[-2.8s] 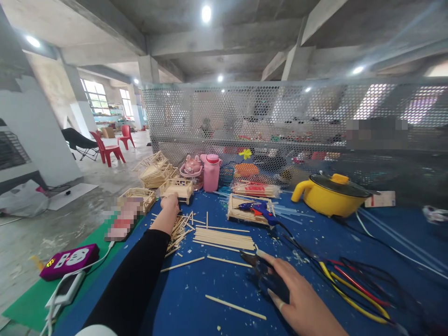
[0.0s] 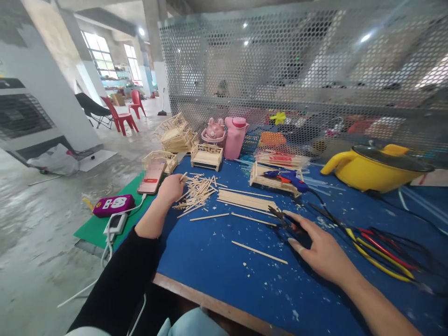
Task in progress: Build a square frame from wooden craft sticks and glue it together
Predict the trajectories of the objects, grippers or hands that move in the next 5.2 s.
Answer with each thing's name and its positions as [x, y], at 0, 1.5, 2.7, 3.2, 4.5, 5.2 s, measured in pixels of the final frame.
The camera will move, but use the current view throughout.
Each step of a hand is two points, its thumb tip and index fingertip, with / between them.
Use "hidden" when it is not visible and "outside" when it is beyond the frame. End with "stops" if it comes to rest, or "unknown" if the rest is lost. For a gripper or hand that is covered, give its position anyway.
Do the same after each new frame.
black cutting pliers: [288, 225] [283, 226] [323, 245] stops
short wooden stick: hidden [178, 170] [207, 186] [216, 196] hidden [172, 165]
right hand: [314, 240]/[308, 217] [313, 243]/[306, 219] [346, 260]/[364, 246] [259, 207]/[253, 204] unknown

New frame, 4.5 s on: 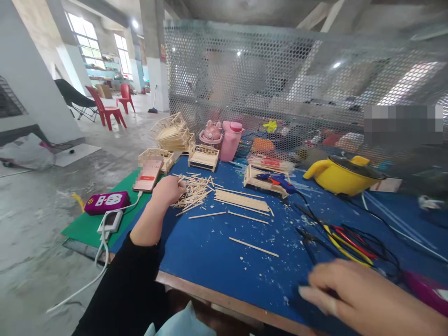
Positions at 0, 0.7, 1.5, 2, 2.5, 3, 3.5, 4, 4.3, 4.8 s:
short wooden stick: hidden [172, 162] [180, 167] [211, 201] [255, 215] [259, 225] [262, 222] [266, 212] [269, 218] [212, 168]
short wooden stick: hidden hidden [196, 193] [216, 197] [262, 207] [264, 215] [268, 211] [269, 214] [272, 222] [213, 167]
left hand: [208, 194]/[207, 196] [197, 175]/[202, 173] [208, 176]/[212, 174] [246, 204]/[246, 208] [295, 229]/[295, 228] [292, 231]/[298, 237] [293, 234]/[299, 236] [279, 226]/[284, 229] [276, 221]/[288, 220] [235, 182]/[237, 179]

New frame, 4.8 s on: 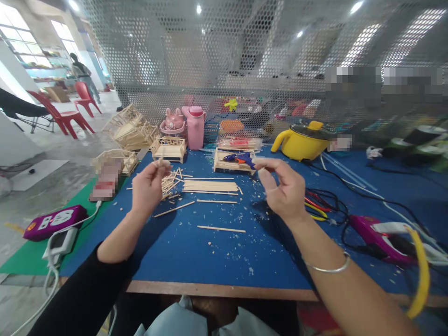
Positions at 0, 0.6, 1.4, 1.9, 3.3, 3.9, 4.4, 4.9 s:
long wooden stick: [216, 202] [216, 202] [211, 202] [224, 192] [225, 195] [209, 203] [212, 207] [212, 207]
short wooden stick: [160, 163] [153, 165] [173, 174] [177, 175] [201, 193] [188, 191] [192, 195] [206, 201]
short wooden stick: [161, 162] [151, 161] [174, 170] [178, 170] [203, 191] [185, 183] [189, 187] [204, 194]
left hand: [190, 174]/[195, 170] [186, 169]/[188, 169] [202, 178]/[205, 177] [206, 180]/[208, 179] [221, 199]/[225, 201] [214, 190]/[216, 187] [221, 193]/[222, 194] [234, 194]/[235, 194]
right hand: [281, 180]/[276, 170] [292, 221]/[300, 225] [255, 209]/[252, 210] [254, 208]/[255, 213] [259, 210]/[252, 208] [255, 208]/[249, 204] [310, 213]/[305, 213] [238, 219]/[242, 220]

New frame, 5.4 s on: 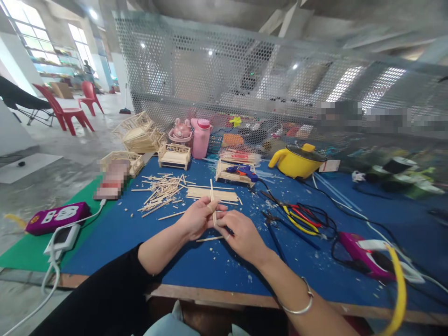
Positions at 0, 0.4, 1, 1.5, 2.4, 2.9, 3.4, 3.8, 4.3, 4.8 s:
black cutting pliers: [274, 222] [277, 225] [271, 221] [249, 216] stops
short wooden stick: [214, 209] [216, 212] [219, 219] [220, 218] [220, 221] stops
short wooden stick: [213, 202] [217, 204] [222, 212] [223, 212] [223, 214] [224, 215] [224, 215] [225, 215] stops
left hand: [245, 205]/[242, 208] [251, 209]/[248, 213] [257, 219]/[252, 222] [257, 218]/[252, 223] [257, 220]/[252, 224] [258, 222]/[254, 226] [258, 222]/[254, 226] [258, 220]/[254, 226] [259, 222]/[254, 226] [260, 224]/[255, 228]
right hand: [241, 232]/[239, 234] [297, 249]/[310, 225] [311, 240]/[300, 225] [291, 236]/[267, 216] [289, 234]/[268, 214] [288, 233]/[266, 215] [288, 233]/[267, 217] [287, 233]/[267, 218] [288, 233]/[267, 218] [283, 234]/[270, 225]

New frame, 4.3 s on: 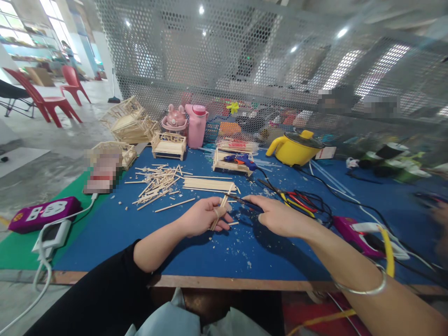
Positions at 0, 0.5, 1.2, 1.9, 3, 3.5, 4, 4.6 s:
black cutting pliers: [247, 207] [247, 208] [238, 199] [268, 198] [272, 198] stops
long wooden stick: [232, 223] [232, 223] [232, 223] [232, 223] [232, 223] [232, 223] [232, 223] [230, 239]
short wooden stick: [218, 213] [220, 214] [216, 211] [210, 197] [217, 209] [197, 213] stops
short wooden stick: [222, 206] [223, 208] [218, 209] [211, 196] [220, 212] [247, 212] [247, 215] [245, 205]
left hand: [258, 211]/[253, 215] [259, 213]/[254, 217] [255, 207]/[251, 214] [246, 198]/[244, 200] [249, 207]/[245, 204] [226, 216]/[224, 200] [218, 203]/[214, 191] [207, 194]/[206, 189]
right hand: [287, 221]/[265, 207] [282, 222]/[268, 213] [271, 210]/[269, 202] [290, 213]/[298, 210] [239, 219]/[240, 206] [269, 223]/[264, 211] [256, 223]/[255, 221] [260, 240]/[262, 242]

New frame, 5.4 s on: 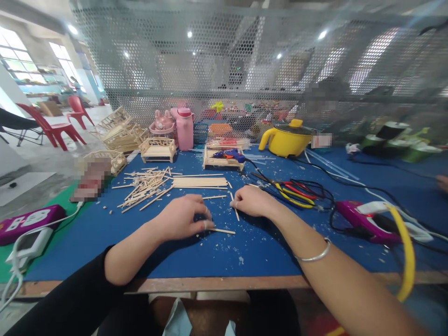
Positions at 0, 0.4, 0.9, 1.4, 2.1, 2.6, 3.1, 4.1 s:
long wooden stick: [217, 230] [209, 214] [206, 196] [214, 214] [216, 221] [217, 223] [207, 220] [207, 220]
long wooden stick: [213, 197] [213, 197] [213, 197] [213, 197] [213, 197] [213, 197] [200, 194] [200, 186]
short wooden stick: [234, 206] [234, 206] [240, 213] [236, 220] [232, 212] stops
left hand: [234, 225]/[233, 222] [227, 220]/[227, 225] [222, 205]/[222, 209] [228, 217]/[230, 222] [232, 223]/[232, 231] [235, 223]/[232, 227] [208, 197]/[209, 202] [205, 204]/[208, 201]
right hand: [255, 209]/[264, 214] [255, 207]/[264, 213] [261, 215]/[267, 219] [258, 219]/[262, 222] [256, 212]/[261, 220] [252, 211]/[261, 220] [245, 199]/[241, 199] [244, 198]/[242, 202]

